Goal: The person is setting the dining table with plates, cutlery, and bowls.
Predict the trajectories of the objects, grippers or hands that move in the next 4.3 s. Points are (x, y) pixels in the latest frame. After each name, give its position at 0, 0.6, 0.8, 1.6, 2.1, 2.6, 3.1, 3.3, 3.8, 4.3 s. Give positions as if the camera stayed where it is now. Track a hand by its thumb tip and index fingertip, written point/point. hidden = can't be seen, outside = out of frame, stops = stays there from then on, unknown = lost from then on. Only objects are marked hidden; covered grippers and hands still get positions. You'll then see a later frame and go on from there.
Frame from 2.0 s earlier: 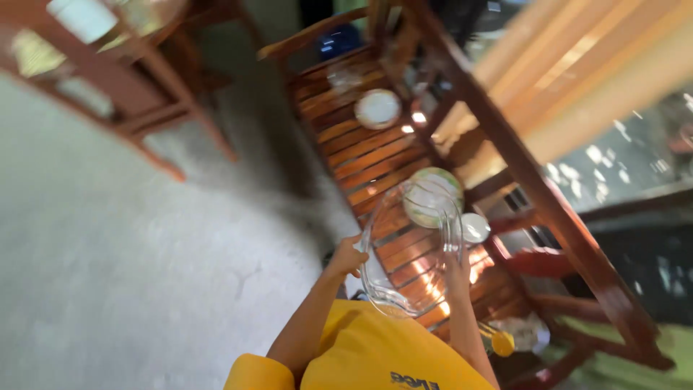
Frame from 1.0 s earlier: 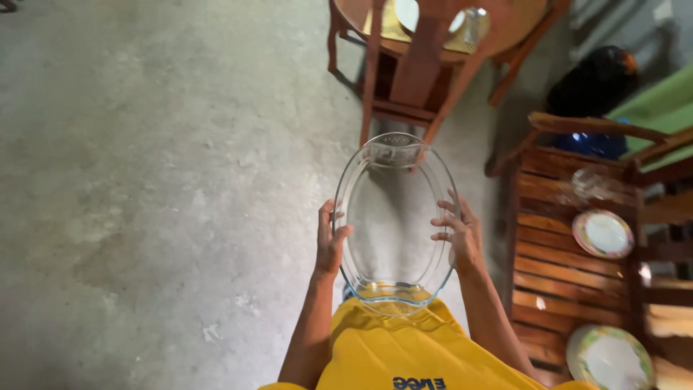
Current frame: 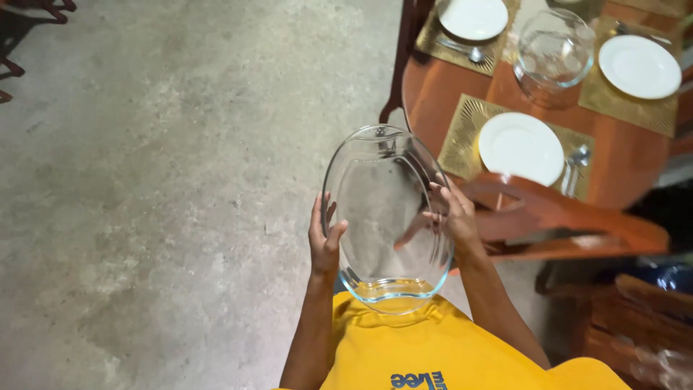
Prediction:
oval clear glass baking dish: (388, 218) (343, 86) (326, 46) outside outside outside outside outside outside outside
left hand: (343, 222)/(322, 193) (298, 76)/(288, 54) (281, 34)/(274, 12) outside outside outside outside outside outside outside
right hand: (446, 189)/(439, 175) (390, 57)/(390, 55) (372, 16)/(372, 15) outside outside outside outside outside outside outside

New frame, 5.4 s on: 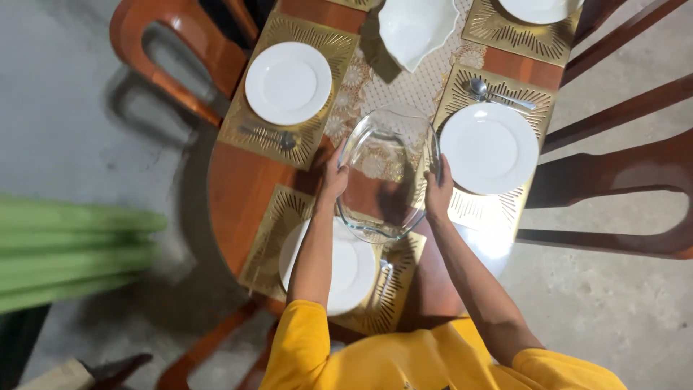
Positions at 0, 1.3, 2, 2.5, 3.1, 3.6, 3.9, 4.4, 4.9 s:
oval clear glass baking dish: (387, 173) (380, 142) (378, 138) (378, 138) (378, 138) (378, 138) (378, 138) (381, 147) (380, 145)
left hand: (345, 166)/(346, 136) (347, 131)/(334, 103) (370, 171)/(356, 134) (412, 257)/(420, 206) (349, 325)/(345, 267) (304, 238)/(299, 184) (338, 208)/(320, 157) (349, 206)/(327, 152) (347, 198)/(330, 152)
right hand: (429, 172)/(442, 152) (418, 142)/(433, 126) (424, 220)/(446, 195) (471, 298)/(502, 271) (409, 332)/(439, 303) (373, 257)/(404, 231) (378, 222)/(414, 201) (374, 211)/(417, 184) (374, 208)/(414, 182)

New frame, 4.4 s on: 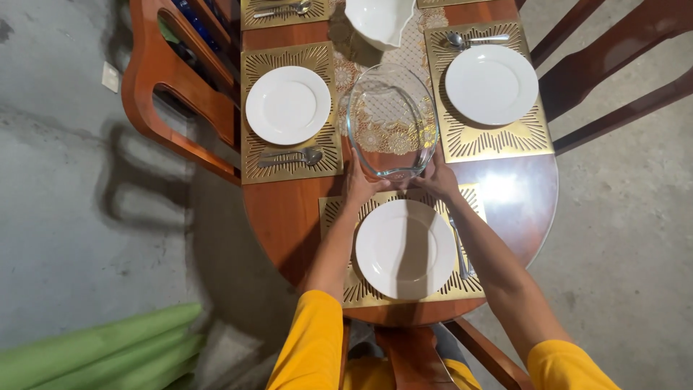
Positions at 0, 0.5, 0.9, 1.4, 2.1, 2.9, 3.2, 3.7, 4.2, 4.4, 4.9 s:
oval clear glass baking dish: (391, 122) (390, 121) (391, 121) (389, 118) (390, 118) (388, 120) (389, 120) (377, 117) stops
left hand: (389, 184)/(348, 146) (383, 179)/(349, 145) (381, 177)/(348, 144) (379, 175)/(348, 143) (378, 175)/(348, 143) (378, 176)/(346, 145) (378, 178)/(341, 146) (372, 198)/(346, 167) (403, 250)/(375, 205) (443, 264)/(421, 212) (644, 272)/(642, 214)
right hand: (411, 180)/(438, 138) (410, 178)/(435, 138) (410, 175)/(435, 140) (412, 171)/(432, 137) (410, 170)/(432, 142) (411, 173)/(429, 146) (411, 176)/(434, 147) (414, 185)/(433, 160) (433, 240)/(456, 206) (469, 255)/(496, 223) (646, 271)/(684, 240)

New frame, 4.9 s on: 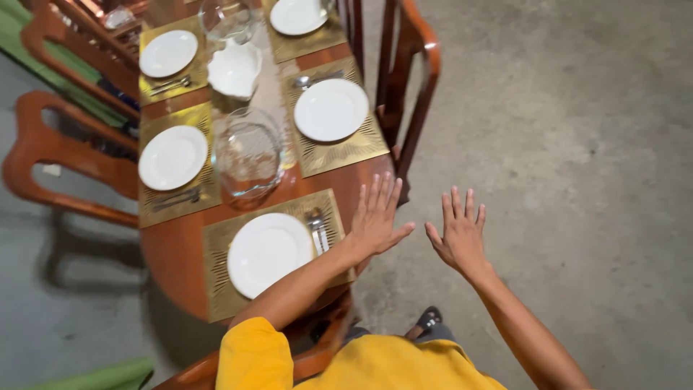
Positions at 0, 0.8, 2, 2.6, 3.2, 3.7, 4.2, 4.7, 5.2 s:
left hand: (413, 225)/(395, 178) (519, 156)/(504, 122) outside outside outside outside outside outside outside
right hand: (427, 225)/(446, 193) (539, 155)/(559, 130) outside outside outside outside outside outside outside

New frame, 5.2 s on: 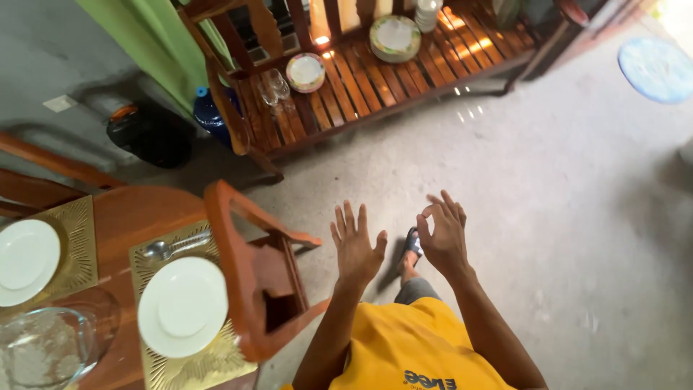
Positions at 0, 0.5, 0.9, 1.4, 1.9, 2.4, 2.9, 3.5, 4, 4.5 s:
stack of small white bowls: (429, 7) (429, 7) (429, 7) (429, 7) (429, 7) (429, 7) (437, 3) outside outside outside
left hand: (386, 231)/(361, 204) (409, 115)/(403, 122) (412, 61)/(395, 42) outside outside (434, 11)/outside (441, 6)/outside outside outside outside
right hand: (420, 217)/(425, 212) (452, 95)/(451, 90) (450, 45)/(451, 32) outside outside outside (443, 2)/outside outside outside outside

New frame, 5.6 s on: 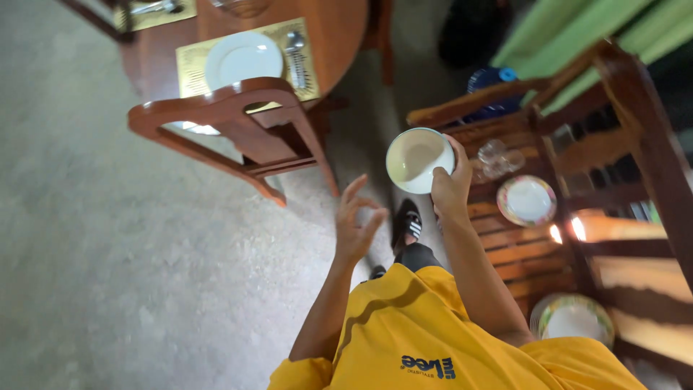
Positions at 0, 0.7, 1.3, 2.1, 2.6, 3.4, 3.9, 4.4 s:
stack of small white bowls: (420, 160) (402, 63) (370, 44) (221, 13) (179, 33) (186, 48) (202, 36) (179, 58)
small white bowl: hidden hidden hidden hidden hidden (163, 51) (178, 47) (164, 40)
left hand: (390, 216)/(382, 206) (408, 120)/(403, 115) (359, 59)/(319, 59) (216, 19)/(188, 10) (165, 23)/(165, 37) (159, 47)/(182, 55) (180, 48)/(190, 59) (162, 64)/(177, 74)
right hand: (438, 173)/(442, 136) (425, 65)/(414, 29) (386, 45)/(374, 25) (237, 7)/outside (191, 25)/(183, 18) (192, 45)/(192, 41) (206, 38)/(209, 35) (184, 48)/(182, 46)

